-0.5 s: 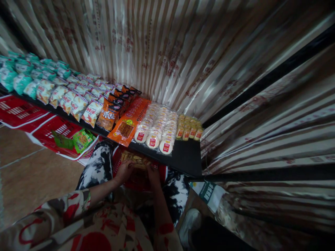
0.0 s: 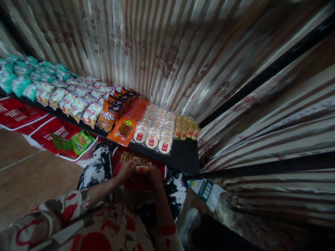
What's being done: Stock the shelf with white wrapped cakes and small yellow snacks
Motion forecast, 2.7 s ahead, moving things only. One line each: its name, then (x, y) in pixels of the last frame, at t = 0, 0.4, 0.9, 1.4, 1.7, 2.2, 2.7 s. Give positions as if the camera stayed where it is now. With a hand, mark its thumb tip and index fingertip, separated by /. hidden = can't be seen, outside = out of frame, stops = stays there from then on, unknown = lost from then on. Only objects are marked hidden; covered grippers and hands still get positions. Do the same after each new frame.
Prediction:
small yellow snack packet: (142, 169) (148, 169) (157, 172) (165, 172) (170, 168) (177, 164) (180, 159)
left hand: (134, 166)/(137, 165) (140, 167)/(141, 169) (149, 177)/(151, 176) (163, 177)/(163, 175) (167, 173)/(168, 171) (173, 169)/(175, 168) (176, 165)/(177, 163)
right hand: (149, 164)/(146, 169) (156, 161)/(155, 172) (162, 159)/(163, 170) (169, 157)/(169, 168) (177, 157)/(174, 166) (182, 157)/(180, 157) (181, 160)/(182, 159)

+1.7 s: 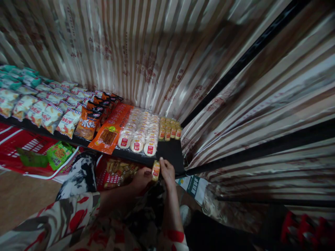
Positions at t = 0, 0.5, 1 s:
small yellow snack packet: (156, 170) (162, 165) (164, 159)
left hand: (153, 176)/(153, 174) (159, 170)/(160, 169) (161, 166)/(162, 164)
right hand: (161, 158)/(159, 167) (166, 158)/(164, 158) (166, 160)/(167, 159)

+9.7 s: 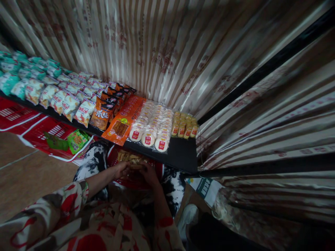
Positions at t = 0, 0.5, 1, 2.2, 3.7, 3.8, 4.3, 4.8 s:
small yellow snack packet: (136, 167) (137, 167) (143, 167) (165, 165) (178, 159) (180, 157) (187, 153) (192, 150)
right hand: (141, 172)/(139, 164) (143, 169)/(143, 163) (148, 167)/(149, 162) (173, 160)/(168, 174) (187, 156)/(185, 156) (186, 157)/(184, 156) (188, 156)/(187, 154) (193, 152)/(192, 149)

